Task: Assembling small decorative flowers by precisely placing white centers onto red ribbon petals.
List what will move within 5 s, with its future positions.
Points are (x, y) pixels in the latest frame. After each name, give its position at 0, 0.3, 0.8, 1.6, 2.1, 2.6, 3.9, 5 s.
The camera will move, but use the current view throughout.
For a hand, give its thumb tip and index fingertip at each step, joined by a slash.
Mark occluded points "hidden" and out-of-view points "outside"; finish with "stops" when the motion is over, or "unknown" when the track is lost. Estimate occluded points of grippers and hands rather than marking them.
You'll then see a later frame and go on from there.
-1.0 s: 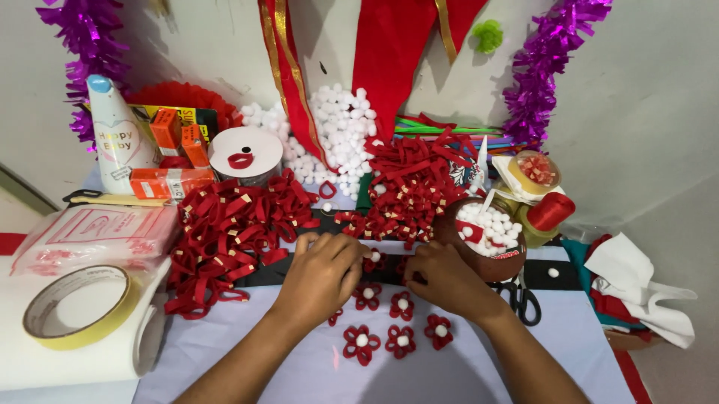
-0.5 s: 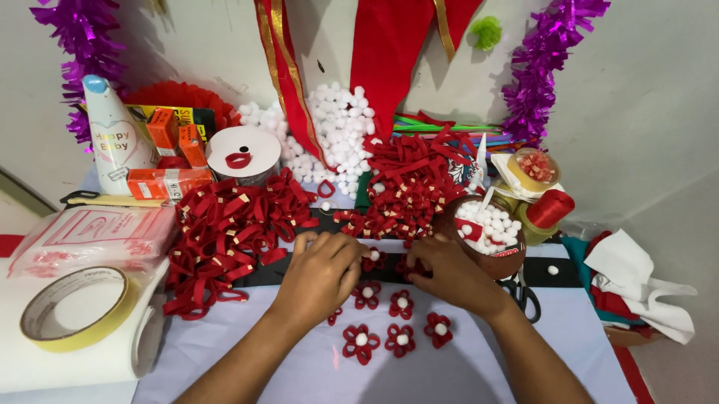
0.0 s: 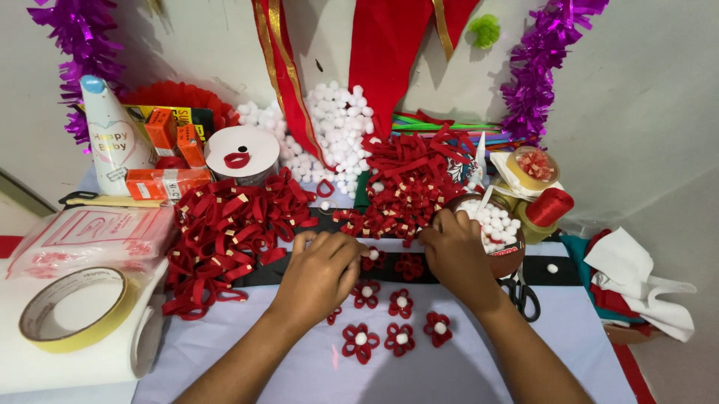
small white pom-pom: hidden hidden hidden (467, 229) (395, 255) (391, 268) (384, 275) (411, 260)
left hand: (356, 260)/(361, 258) (349, 248)/(358, 229) (312, 221)/(318, 212) (331, 234)/(338, 226) (375, 274)/(385, 254) (381, 281)/(385, 266) (380, 281)/(382, 272) (366, 265)/(368, 264)
right hand: (428, 240)/(426, 245) (456, 211)/(459, 211) (513, 193)/(510, 190) (474, 223)/(474, 210) (400, 258)/(394, 251) (396, 271)/(392, 266) (387, 276)/(383, 273) (415, 264)/(410, 261)

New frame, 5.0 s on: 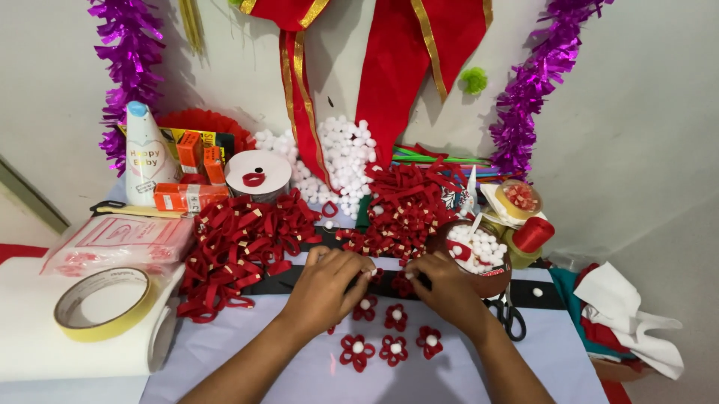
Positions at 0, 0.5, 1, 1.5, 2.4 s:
left hand: (369, 273)/(371, 272) (357, 261)/(357, 252) (356, 261)/(354, 257) stops

